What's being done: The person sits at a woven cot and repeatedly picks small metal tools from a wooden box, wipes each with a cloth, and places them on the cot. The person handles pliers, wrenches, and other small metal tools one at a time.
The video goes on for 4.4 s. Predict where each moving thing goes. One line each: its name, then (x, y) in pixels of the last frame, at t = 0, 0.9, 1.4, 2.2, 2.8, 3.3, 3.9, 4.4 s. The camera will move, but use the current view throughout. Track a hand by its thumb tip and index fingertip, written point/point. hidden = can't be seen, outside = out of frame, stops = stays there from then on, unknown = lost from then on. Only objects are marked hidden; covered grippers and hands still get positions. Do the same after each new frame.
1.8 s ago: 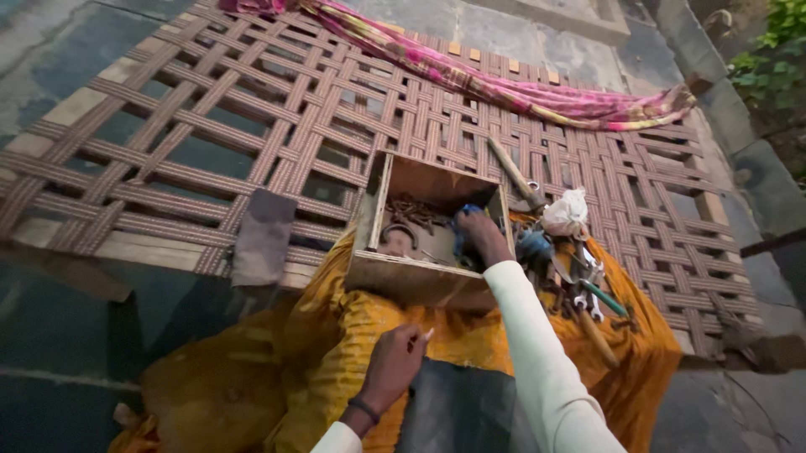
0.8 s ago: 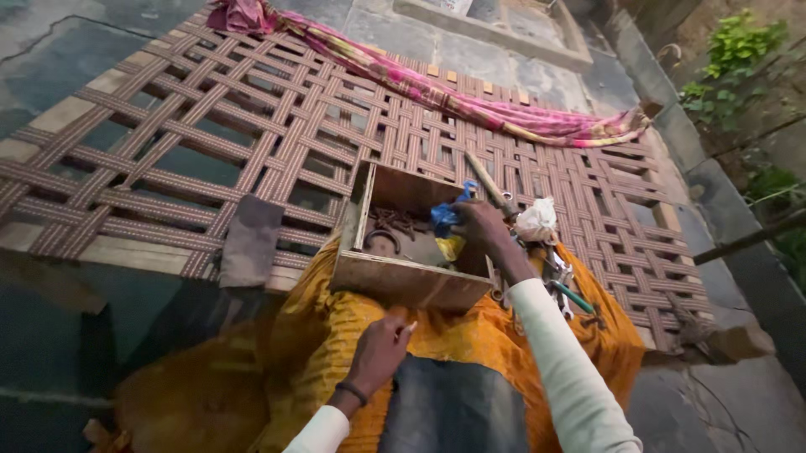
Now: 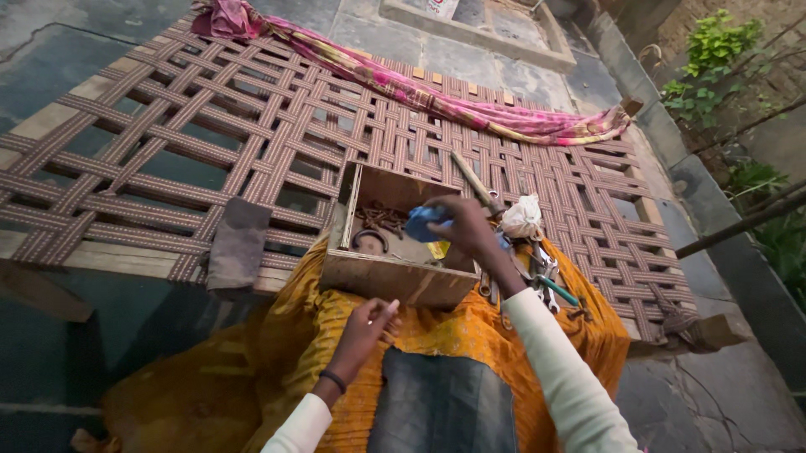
blue plastic bag: (423, 224) (396, 255) (394, 261) (420, 250) (446, 264) (522, 271) (577, 291) (566, 270)
left hand: (394, 305)/(396, 316) (375, 285)/(382, 268) (390, 292)/(385, 265) (433, 256)/(411, 230) (442, 228)/(453, 221) (531, 279)/(535, 256) (555, 318)/(581, 299) (568, 249)/(565, 242)
right hand: (428, 226)/(424, 203) (388, 299)/(379, 279) (408, 238)/(403, 236) (435, 221)/(425, 213) (484, 255)/(455, 245) (530, 285)/(503, 275) (577, 274)/(555, 279) (570, 261)/(556, 265)

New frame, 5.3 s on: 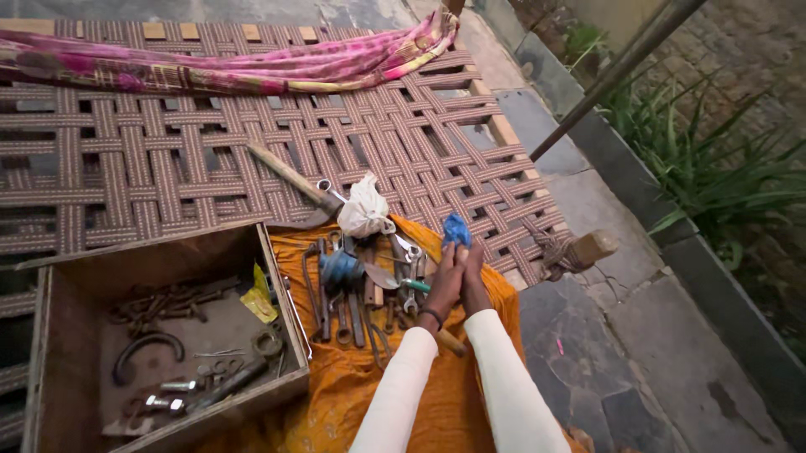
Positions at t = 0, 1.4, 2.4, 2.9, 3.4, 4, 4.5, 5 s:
blue plastic bag: (456, 233) (434, 230) stops
small yellow packet: (259, 296) (253, 320) (230, 257) (228, 268) (220, 260) (225, 279) (244, 284) (260, 289)
left hand: (467, 249)/(453, 235) (173, 388)/(142, 346) (161, 366)/(151, 358) (157, 360)/(148, 360) (105, 360)/(113, 359) (111, 356)/(119, 361) (78, 373)/(89, 372) (18, 410)/(72, 389)
right hand: (458, 236)/(452, 235) (248, 282)/(250, 273) (262, 250)/(264, 240) (263, 259)/(265, 250) (254, 261)/(258, 254) (242, 286)/(240, 270) (252, 287)/(252, 291) (192, 347)/(189, 326)

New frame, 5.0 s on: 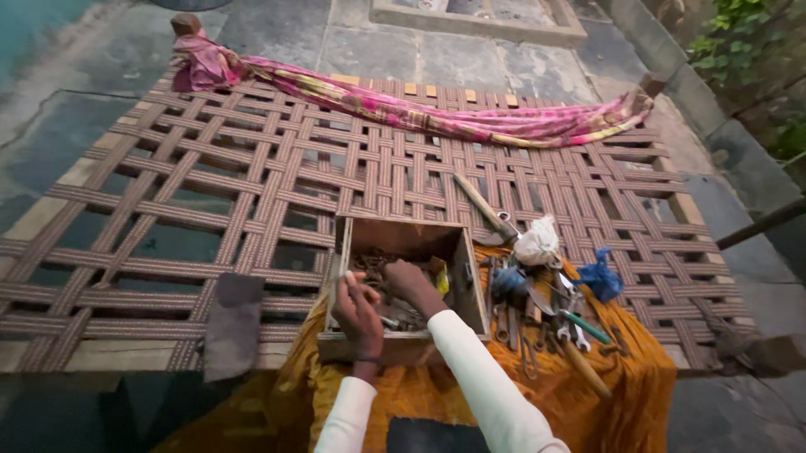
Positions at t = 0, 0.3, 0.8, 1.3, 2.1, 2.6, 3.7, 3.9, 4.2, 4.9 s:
curved C-shaped metal piece: hidden hidden hidden (407, 306) outside (404, 436) hidden hidden hidden hidden
dark blue-grey wiping cloth: (441, 437) (441, 437) (441, 437) (441, 437) outside outside (460, 427) outside outside outside
left hand: (349, 276)/(366, 278) (352, 275)/(368, 279) (349, 276)/(363, 277) (411, 303)/(411, 293) outside (384, 437)/(402, 443) outside outside outside outside
right hand: (391, 298)/(392, 283) (385, 295)/(390, 285) (391, 273)/(393, 278) (426, 300)/(417, 288) outside/(455, 440) outside outside outside outside outside

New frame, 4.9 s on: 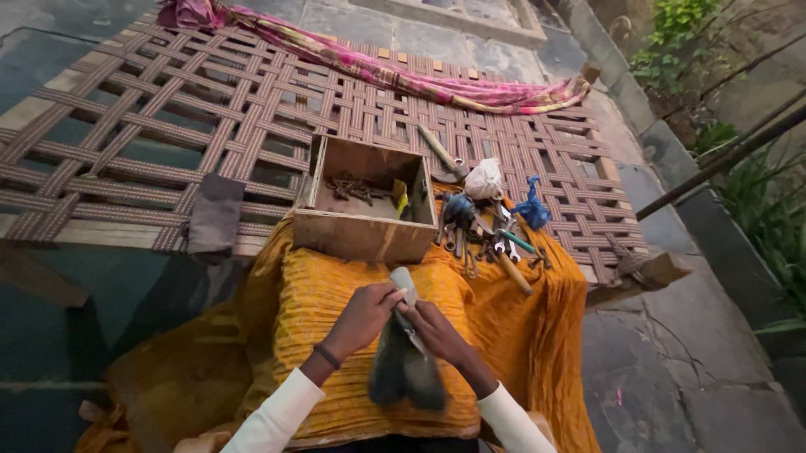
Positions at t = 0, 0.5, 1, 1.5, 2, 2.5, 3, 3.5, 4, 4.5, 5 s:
curved C-shaped metal piece: hidden hidden (408, 282) hidden hidden hidden hidden (384, 277) (401, 308) (394, 315) (388, 321)
dark blue-grey wiping cloth: (405, 355) (405, 361) (465, 313) (419, 321) (422, 328) (432, 332) (406, 369) (428, 317) (382, 371) (394, 387) (416, 366)
left hand: (401, 291)/(398, 301) (412, 296)/(404, 313) (386, 268)/(386, 296) (389, 276)/(404, 281) (422, 301)/(421, 294) (430, 302)/(421, 306) (426, 307)/(425, 288) (404, 279)/(402, 287) (412, 321)/(436, 311) (416, 313)/(411, 300) (393, 306)/(389, 300)
right hand: (404, 308)/(404, 319) (430, 303)/(416, 309) (480, 277)/(465, 282) (422, 299)/(417, 301) (444, 292)/(442, 282) (440, 295)/(441, 287) (410, 315)/(404, 310) (475, 275)/(446, 271) (403, 315)/(381, 304) (403, 324)/(385, 318) (417, 306)/(392, 322)

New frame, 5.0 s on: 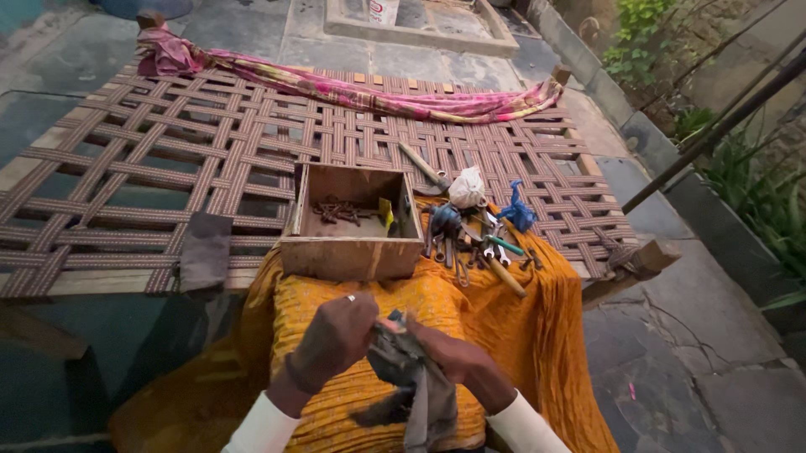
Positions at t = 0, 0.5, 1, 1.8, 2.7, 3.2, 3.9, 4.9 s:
curved C-shaped metal piece: (373, 335) (368, 342) (368, 355) (366, 339) hidden hidden hidden hidden
dark blue-grey wiping cloth: (409, 377) (400, 352) (384, 306) (381, 366) (405, 383) (418, 354) (421, 345) (423, 357)
left hand: (377, 320)/(371, 314) (360, 278)/(385, 296) (357, 282)/(395, 268) (347, 276)/(380, 250) (409, 324)/(399, 323) (412, 319)/(406, 324) (418, 323)/(412, 313) (420, 329)/(408, 288)
right hand: (406, 317)/(384, 337) (403, 320)/(406, 313) (386, 335)/(378, 298) (384, 328)/(384, 308) (409, 321)/(411, 302) (419, 300)/(416, 305) (439, 296)/(428, 296) (417, 316)/(409, 320)

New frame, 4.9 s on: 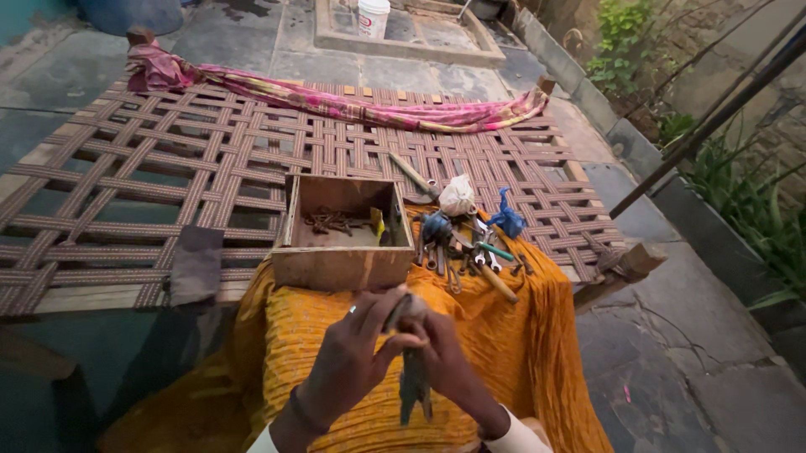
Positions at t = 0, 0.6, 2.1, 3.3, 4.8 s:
curved C-shaped metal piece: hidden hidden (412, 374) (404, 332) (386, 335)
dark blue-grey wiping cloth: (414, 365) (378, 410) (421, 396) (421, 358) (431, 396)
left hand: (409, 336)/(396, 295) (373, 323)/(372, 297) (406, 332)/(404, 326) (386, 306)/(374, 327) (403, 338)/(397, 336)
right hand: (408, 324)/(400, 328) (385, 343)/(372, 349) (434, 317)/(416, 336) (452, 311)/(427, 315) (397, 384)/(395, 377)

